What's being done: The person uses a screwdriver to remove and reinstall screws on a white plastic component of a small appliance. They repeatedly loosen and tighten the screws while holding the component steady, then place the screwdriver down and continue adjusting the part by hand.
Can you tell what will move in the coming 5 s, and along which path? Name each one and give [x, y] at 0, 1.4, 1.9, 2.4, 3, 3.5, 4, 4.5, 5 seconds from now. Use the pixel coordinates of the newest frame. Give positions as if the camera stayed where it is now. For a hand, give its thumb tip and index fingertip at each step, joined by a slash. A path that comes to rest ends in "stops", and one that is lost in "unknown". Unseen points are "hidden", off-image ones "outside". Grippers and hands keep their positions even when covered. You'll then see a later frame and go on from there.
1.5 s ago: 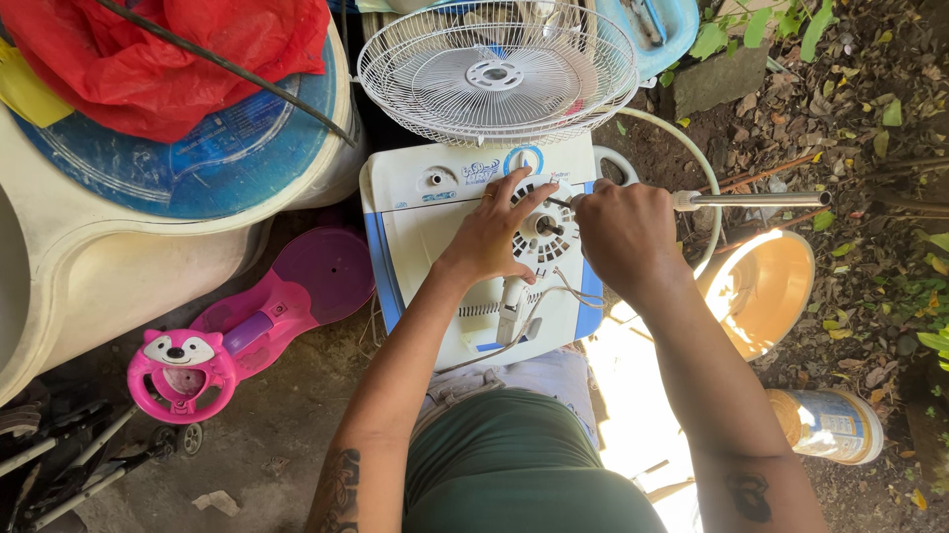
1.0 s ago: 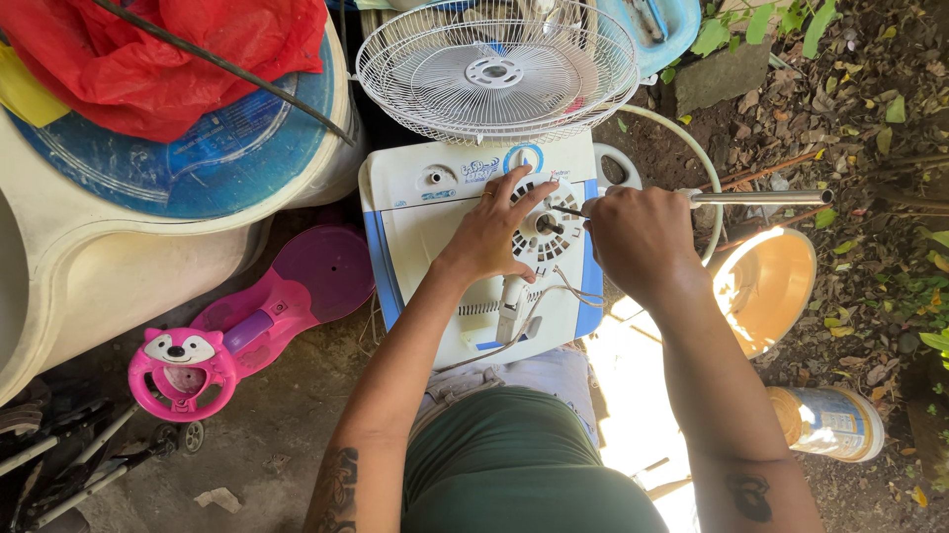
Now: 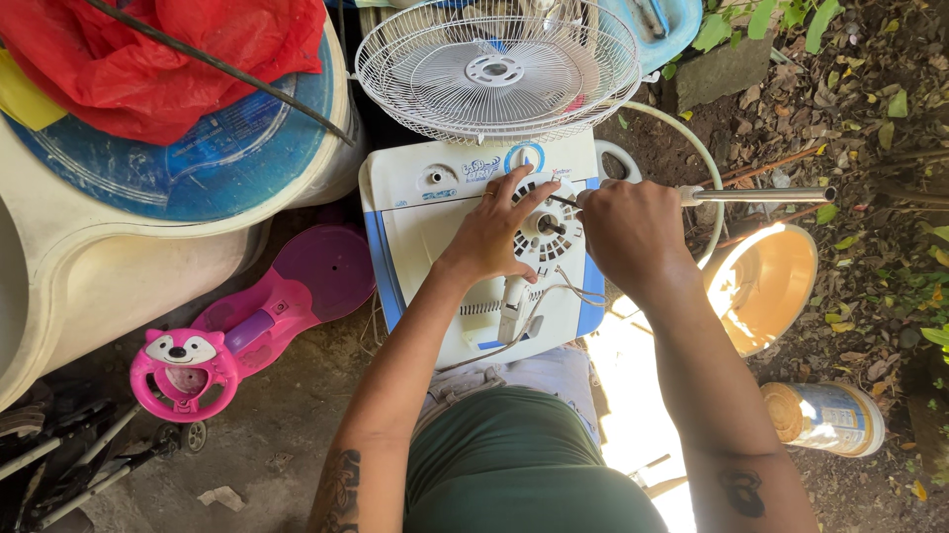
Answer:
black-handled screwdriver: [571, 204] [586, 212] [588, 212] [580, 181] [562, 182] [543, 190] [543, 186] [588, 171] [583, 218]
left hand: [531, 285]/[558, 184] [526, 259]/[557, 184] [542, 210]/[550, 196] [546, 181]/[541, 170] [534, 201]/[536, 189] [525, 207]/[525, 162] [531, 208]/[529, 163] [532, 208]/[536, 166] [535, 207]/[542, 167]
right hand: [585, 215]/[602, 221] [601, 227]/[603, 220] [602, 227]/[602, 218] [558, 198]/[567, 186] [549, 198]/[552, 194] [546, 203]/[553, 194] [550, 202]/[560, 196] [607, 194]/[602, 180] [594, 236]/[593, 221]

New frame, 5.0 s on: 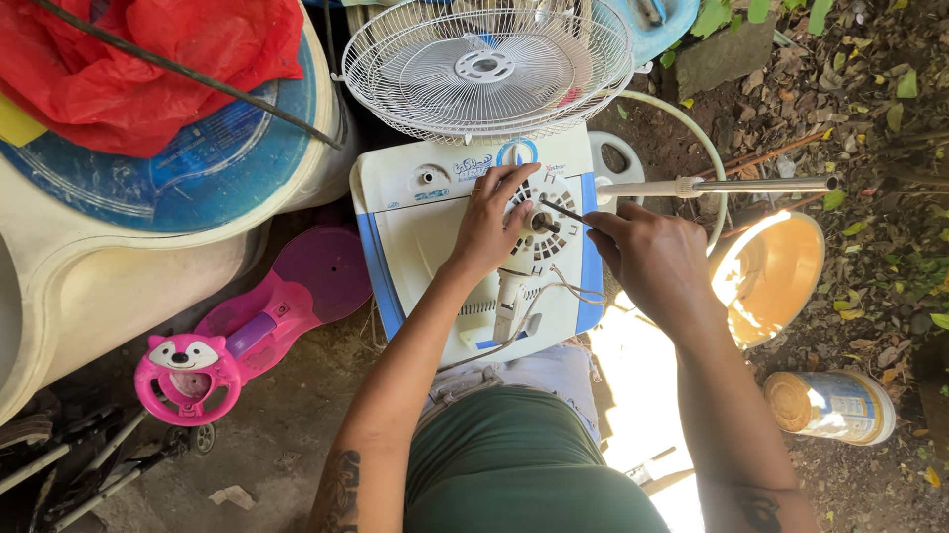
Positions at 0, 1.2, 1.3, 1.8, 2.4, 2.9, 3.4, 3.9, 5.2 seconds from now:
black-handled screwdriver: [577, 216] [571, 208] [572, 206] [578, 212] [571, 203] [576, 211] [579, 214] [582, 211] [563, 190]
left hand: [530, 205]/[535, 164] [530, 207]/[537, 164] [530, 207]/[537, 164] [529, 207]/[536, 165] [528, 206]/[537, 165] [527, 206]/[535, 166] [526, 205]/[534, 164] [528, 204]/[536, 164] [554, 211]/[560, 185]
right hand: [589, 235]/[587, 219] [582, 227]/[583, 218] [586, 225]/[587, 216] [589, 228]/[591, 218] [582, 217]/[581, 210] [589, 223]/[587, 214] [588, 226]/[588, 217] [591, 222]/[592, 215] [567, 178]/[591, 188]

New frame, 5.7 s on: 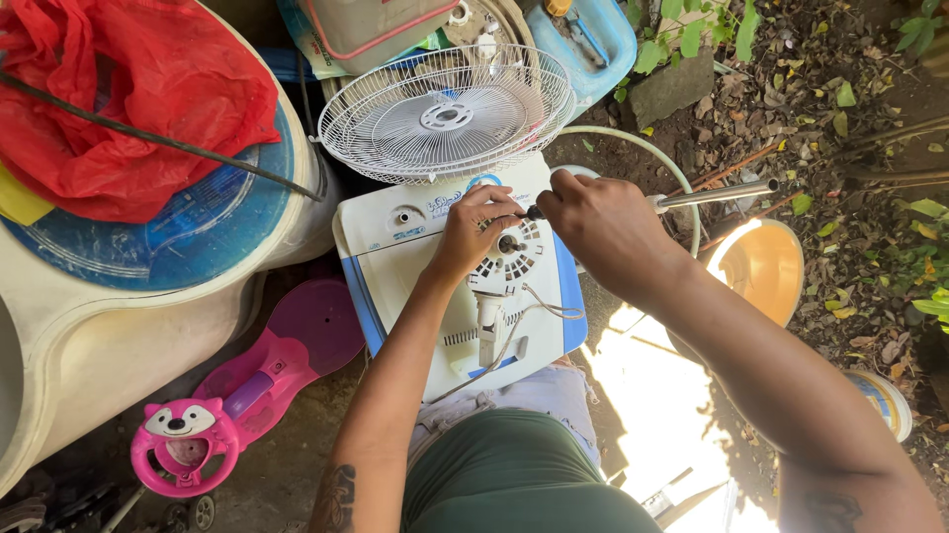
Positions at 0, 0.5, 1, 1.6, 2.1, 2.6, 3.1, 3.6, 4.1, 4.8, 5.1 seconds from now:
left hand: [520, 223]/[523, 211] [521, 222]/[521, 213] [524, 234]/[524, 207] [521, 221]/[527, 210] [532, 228]/[528, 208] [542, 232]/[542, 181] [523, 221]/[533, 203] [546, 236]/[534, 183] [525, 220]/[532, 208] [541, 231]/[525, 189] [530, 223]/[527, 205]
right hand: [566, 219]/[564, 211] [530, 210]/[571, 211] [534, 217]/[562, 213] [553, 218]/[559, 210] [519, 201]/[560, 229] [559, 213]/[567, 209] [517, 213]/[557, 202] [540, 211]/[562, 210] [517, 225]/[553, 197] [526, 210]/[553, 210] [521, 211]/[548, 205]

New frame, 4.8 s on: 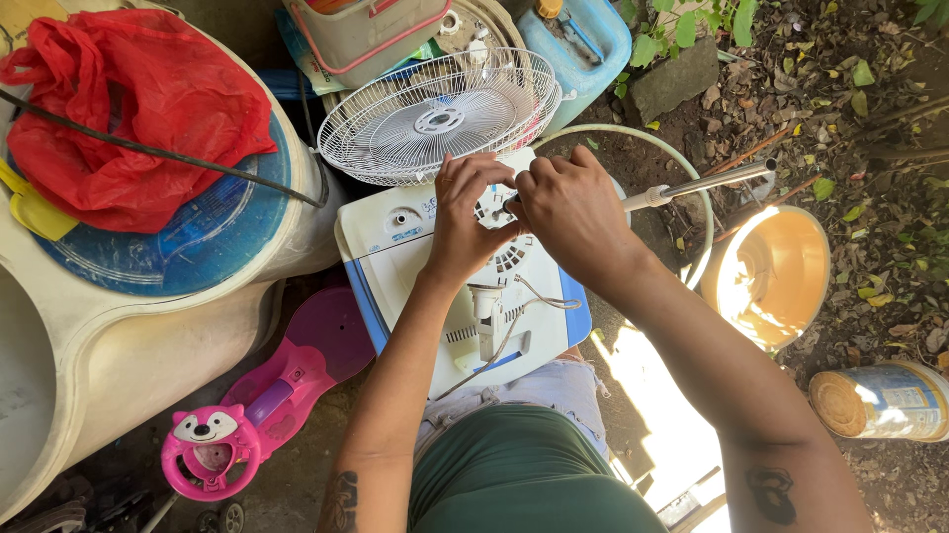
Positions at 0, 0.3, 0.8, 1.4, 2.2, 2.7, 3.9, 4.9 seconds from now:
black-handled screwdriver: [512, 206] [508, 206] [503, 215] [508, 211] [600, 163] [614, 98] [505, 97] [550, 69]
white fan motor housing: [500, 252] [499, 251] [498, 250] [497, 246] [492, 241] [466, 283] hidden hidden
left hand: [532, 224]/[513, 183] [521, 216]/[517, 199] [514, 227]/[513, 191] [494, 226]/[498, 194] [484, 209]/[488, 178] [499, 162]/[501, 133] [459, 67]/[453, 65] [494, 58]/[496, 56]
right hand: [514, 203]/[541, 201] [510, 204]/[536, 197] [529, 222]/[540, 213] [542, 215]/[541, 200] [605, 173]/[613, 150] [634, 83]/[621, 87] [490, 104]/[499, 95] [535, 59]/[542, 41]

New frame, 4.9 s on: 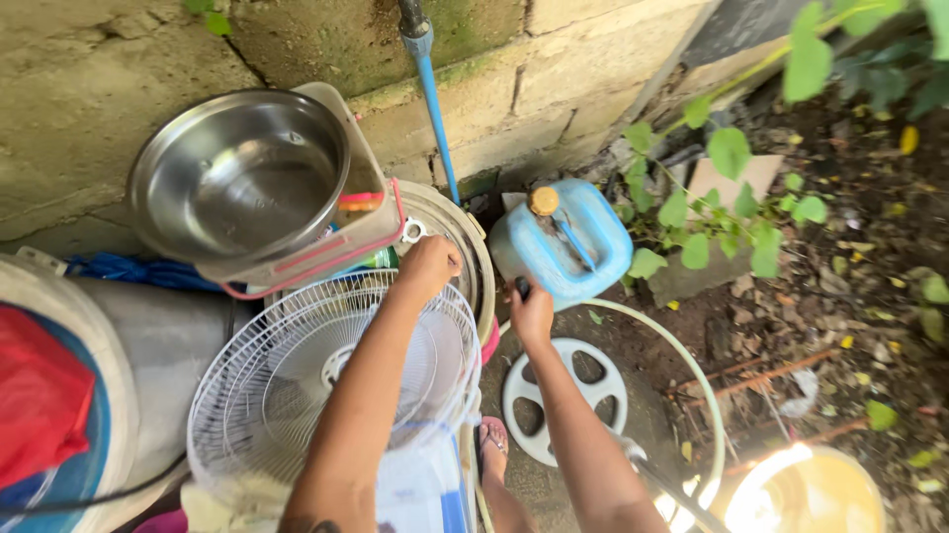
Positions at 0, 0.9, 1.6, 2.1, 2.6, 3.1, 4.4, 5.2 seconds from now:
black-handled screwdriver: [522, 287] [399, 532] [432, 518] [440, 506] [440, 510] [444, 513] outside outside
white fan motor housing: hidden outside [379, 523] [386, 504] [385, 504] [384, 504] [392, 523] [393, 522]
left hand: [461, 267]/[464, 264] outside/[289, 527] outside outside outside/[361, 518] [362, 530]/[362, 516] outside/[358, 513] outside/[359, 511]
right hand: [505, 275]/[519, 255] outside/[372, 505] [389, 505]/[405, 467] [400, 494]/[417, 461] [400, 498]/[418, 466] [407, 503]/[430, 470] outside outside

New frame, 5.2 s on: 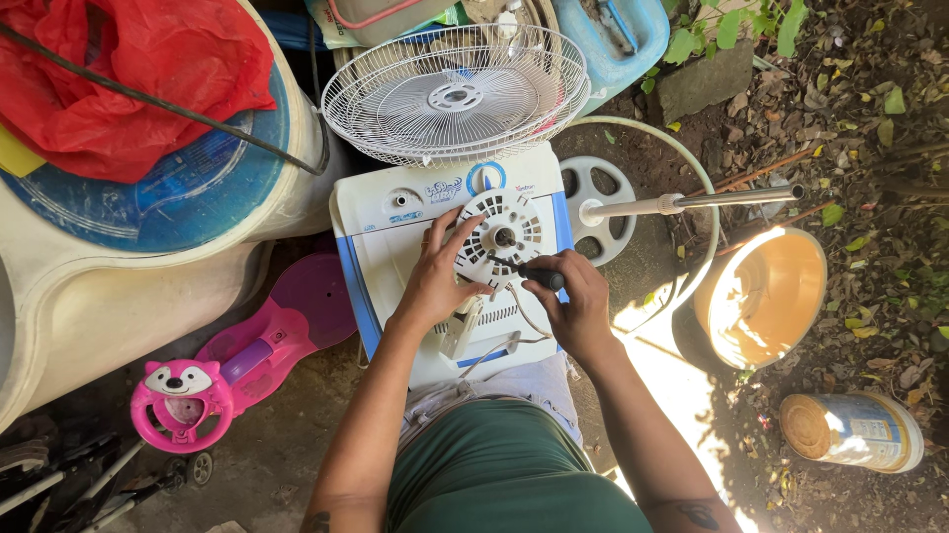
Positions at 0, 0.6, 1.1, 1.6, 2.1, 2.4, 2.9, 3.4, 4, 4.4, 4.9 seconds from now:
black-handled screwdriver: [531, 272] [531, 270] [525, 259] [512, 245] [499, 251] [494, 245] [486, 246] [490, 247] [501, 248] [502, 247] [528, 246]
left hand: [490, 296]/[482, 215] [491, 294]/[482, 214] [490, 286]/[481, 225] [502, 269]/[494, 231] [504, 244]/[503, 232] [504, 245]/[499, 225] [500, 242]/[501, 233] [517, 273]/[466, 181] [521, 267]/[461, 189] [529, 266]/[460, 189] [529, 261]/[460, 189]
right hand: [524, 283]/[535, 265] [522, 280]/[533, 262] [519, 256]/[551, 260] [536, 244]/[537, 233] [511, 262]/[504, 223] [525, 251]/[517, 237] [521, 256]/[512, 235] [519, 255]/[520, 242] [533, 261]/[536, 244] [533, 248]/[540, 242] [556, 260]/[554, 231]

